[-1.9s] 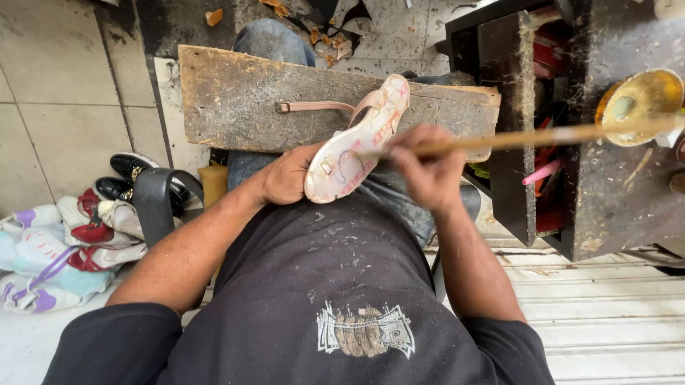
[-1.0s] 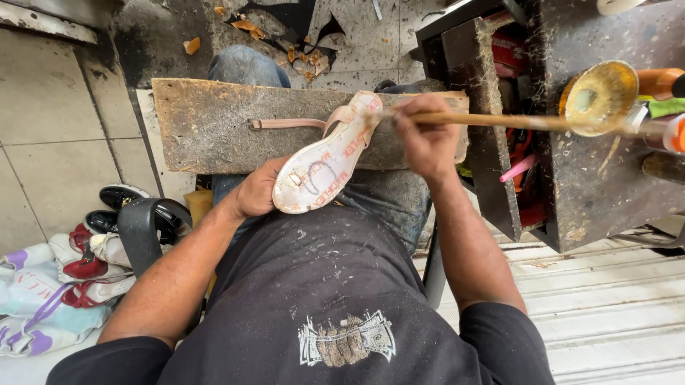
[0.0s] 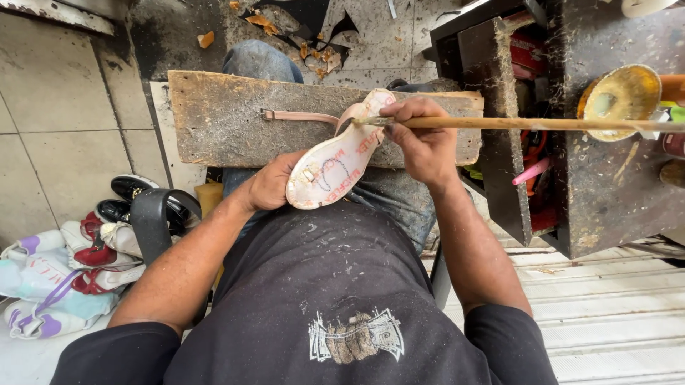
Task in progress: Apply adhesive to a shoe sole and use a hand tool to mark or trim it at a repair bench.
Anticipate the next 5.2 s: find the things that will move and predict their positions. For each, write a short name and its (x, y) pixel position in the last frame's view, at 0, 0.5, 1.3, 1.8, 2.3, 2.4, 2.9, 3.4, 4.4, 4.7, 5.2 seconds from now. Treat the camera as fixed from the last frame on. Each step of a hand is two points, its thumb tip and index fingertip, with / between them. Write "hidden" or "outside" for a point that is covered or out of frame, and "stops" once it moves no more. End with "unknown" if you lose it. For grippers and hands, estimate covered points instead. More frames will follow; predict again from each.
pale pink strappy sandal: (341, 155) (340, 156) (341, 153) (355, 151) (361, 145) (361, 146) (364, 147) (369, 149) (368, 148) (365, 154) (363, 155)
long wooden glue brush: (519, 124) (527, 117) (564, 127) outside outside outside (511, 193) (507, 233) (505, 199) (546, 182) (515, 163)
left hand: (321, 186)/(335, 163) (324, 192)/(338, 164) (306, 170)/(324, 157) (326, 181)/(344, 152) (325, 164)/(335, 145) (323, 163)/(337, 139) (342, 173)/(351, 140) (347, 174)/(355, 142) (349, 164)/(357, 137) (342, 164)/(351, 140) (349, 161)/(357, 140)
right hand: (387, 124)/(400, 125) (385, 119)/(391, 123) (412, 153)/(433, 148) (640, 112)/(651, 111) outside outside (376, 159)/(399, 167) (353, 192)/(378, 201) (358, 184)/(385, 183) (427, 131)/(444, 137) (383, 148)/(407, 150)

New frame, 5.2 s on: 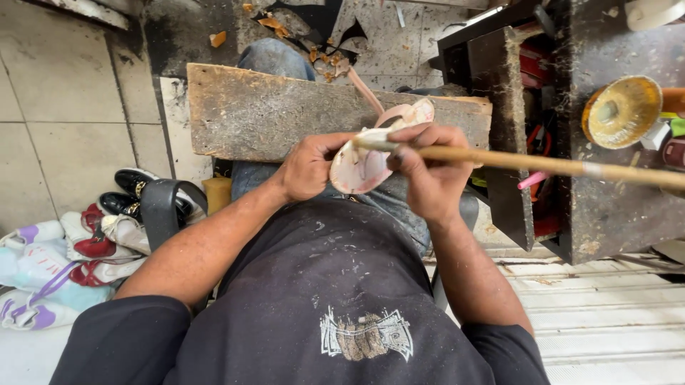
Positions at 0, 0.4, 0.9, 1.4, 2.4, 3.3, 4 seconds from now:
pale pink strappy sandal: (375, 153) (388, 141) (381, 129) (379, 130) (405, 144) (392, 169) (388, 181)
long wooden glue brush: (524, 163) (538, 219) outside outside (594, 178) (605, 218) (621, 158)
left hand: (361, 158)/(369, 138) (368, 154)/(377, 132) (344, 140)/(360, 103) (336, 133)/(353, 95) (378, 141)/(404, 102) (393, 102)/(412, 125) (398, 104)/(406, 142)
right hand: (397, 145)/(419, 148) (361, 218)/(379, 213) (639, 118)/(651, 117) (683, 123)/outside (456, 144)/(494, 145) (447, 156)/(471, 178) (478, 111)/(513, 128)

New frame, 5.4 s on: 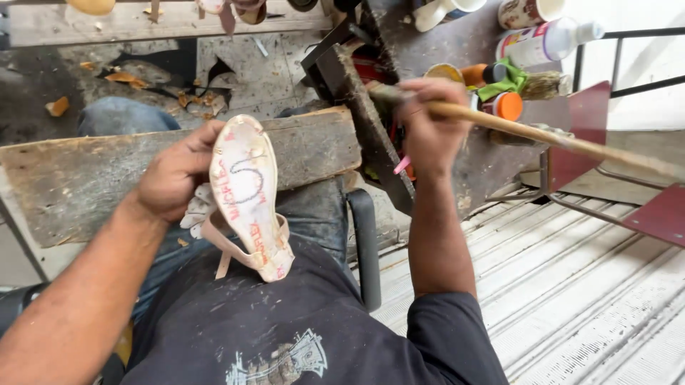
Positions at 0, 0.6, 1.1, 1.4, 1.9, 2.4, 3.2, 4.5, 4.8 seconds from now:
pale pink strappy sandal: (248, 196) (232, 171) (237, 199) (249, 208) (254, 207) (259, 208) (258, 211) (257, 209) (260, 204)
long wooden glue brush: (524, 130) (551, 100) (500, 127) (395, 165) (396, 152) (406, 192) (400, 137) (416, 133) (385, 145)
left hand: (223, 157)/(245, 141) (187, 118)/(194, 98) (211, 127)/(228, 123) (235, 142)/(245, 138) (237, 141)/(256, 139) (253, 138)/(267, 133) (254, 138)/(268, 132) (250, 143)/(266, 135) (252, 137)/(266, 130)
right hand: (410, 89)/(420, 104) (465, 80)/(471, 91) (491, 115)/(493, 111) (271, 176)/(297, 176) (290, 144)/(308, 152) (269, 170)/(292, 185) (296, 127)/(312, 133) (316, 126)/(337, 132) (294, 153)/(317, 155)

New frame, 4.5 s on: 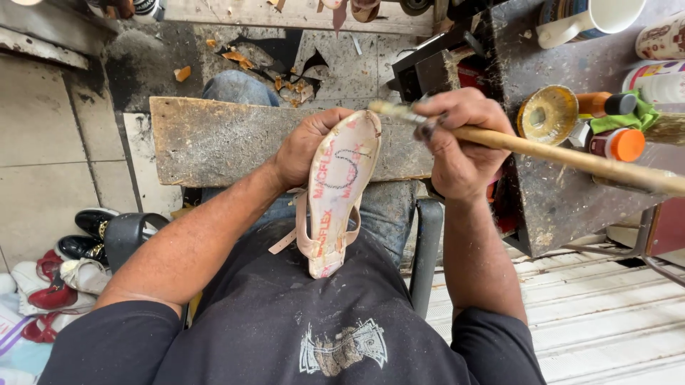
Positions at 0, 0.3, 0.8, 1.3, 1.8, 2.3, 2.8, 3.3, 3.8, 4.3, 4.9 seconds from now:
pale pink strappy sandal: (339, 192) (340, 189) (337, 192) (323, 189) (291, 144) (300, 166) (327, 171) (334, 174) (329, 175) (338, 177) (339, 178)
long wooden glue brush: (532, 149) (492, 156) (475, 171) (649, 179) outside (669, 193) (514, 168) (494, 148) (505, 148) (501, 130) (508, 143)
left hand: (349, 130)/(364, 125) (350, 125)/(363, 121) (349, 124)/(360, 119) (324, 155)/(330, 128) (266, 104)/(283, 91) (280, 119)/(311, 125) (310, 130)/(324, 118) (316, 133)/(335, 116) (310, 137)/(336, 116) (322, 140)/(344, 127) (326, 139)/(340, 133)
right hand: (424, 124)/(444, 133) (394, 146)/(415, 152) (356, 173)/(375, 181) (532, 116)/(533, 134) (571, 114)/(574, 122) (613, 137)/(607, 147) (431, 176)/(470, 167) (375, 143)/(395, 153) (387, 153)/(404, 160) (386, 135)/(406, 139) (389, 122)/(403, 129)

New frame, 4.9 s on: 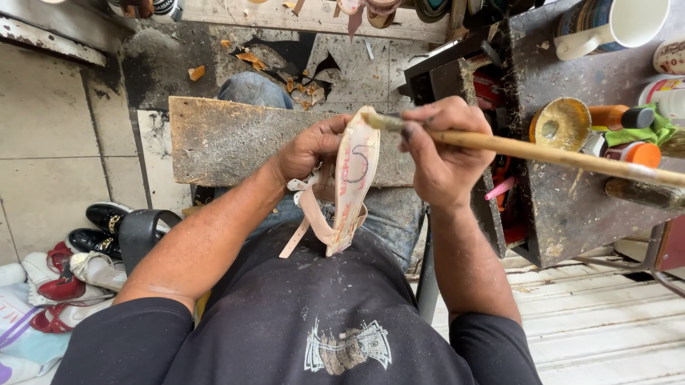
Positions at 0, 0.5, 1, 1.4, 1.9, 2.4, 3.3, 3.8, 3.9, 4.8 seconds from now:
pale pink strappy sandal: (353, 180) (356, 181) (352, 178) (345, 172) (305, 129) (320, 173) (322, 191) (322, 188) (323, 188) (330, 182)
long wooden glue brush: (530, 151) (535, 115) (497, 131) (465, 191) (514, 168) (515, 196) (499, 186) (486, 184) (486, 199) (483, 232)
left hand: (341, 140)/(356, 135) (345, 143)/(360, 135) (347, 134)/(358, 131) (337, 133)/(355, 119) (274, 114)/(284, 107) (311, 170)/(317, 164) (316, 168)/(321, 166) (325, 177)/(325, 162) (327, 181)/(327, 164) (344, 198)/(333, 164)
right hand: (409, 125)/(424, 133) (430, 95)/(450, 102) (392, 152)/(416, 154) (362, 220)/(371, 222) (447, 167)/(467, 164) (417, 171)/(430, 176) (387, 181)/(397, 184) (377, 204)/(389, 205) (384, 194)/(393, 198) (386, 209)/(406, 227)

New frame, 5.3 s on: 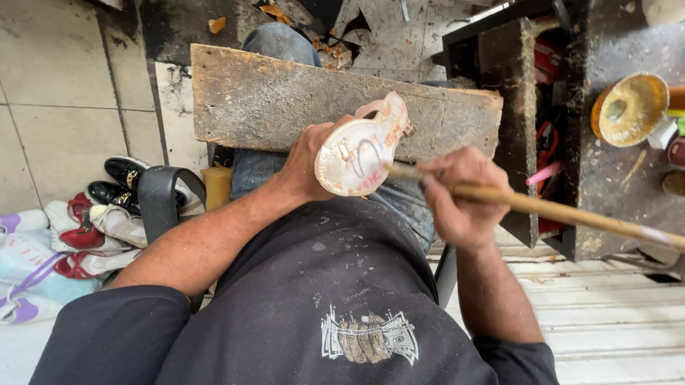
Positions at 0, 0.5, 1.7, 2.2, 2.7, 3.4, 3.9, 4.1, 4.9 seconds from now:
pale pink strappy sandal: (364, 149) (366, 159) (353, 162) (351, 162) (350, 163) (358, 159) (344, 153) (346, 139) (362, 113)
long wooden glue brush: (541, 207) (527, 157) (534, 167) (560, 138) (546, 130) (533, 251) (607, 147) (498, 86) (499, 59)
left hand: (372, 166)/(359, 138) (370, 179)/(358, 154) (349, 167)/(351, 147) (347, 168)/(352, 148) (347, 172)/(352, 146) (357, 190)/(359, 153) (338, 159)/(350, 119) (335, 141)/(355, 99) (334, 134)/(341, 79)
right hand: (424, 174)/(439, 191) (401, 143)/(422, 154) (421, 135)/(433, 138) (430, 135)/(437, 138) (417, 123)/(428, 126) (354, 224)/(360, 228) (498, 136)/(503, 140) (414, 168)/(419, 147) (392, 155)/(408, 132)

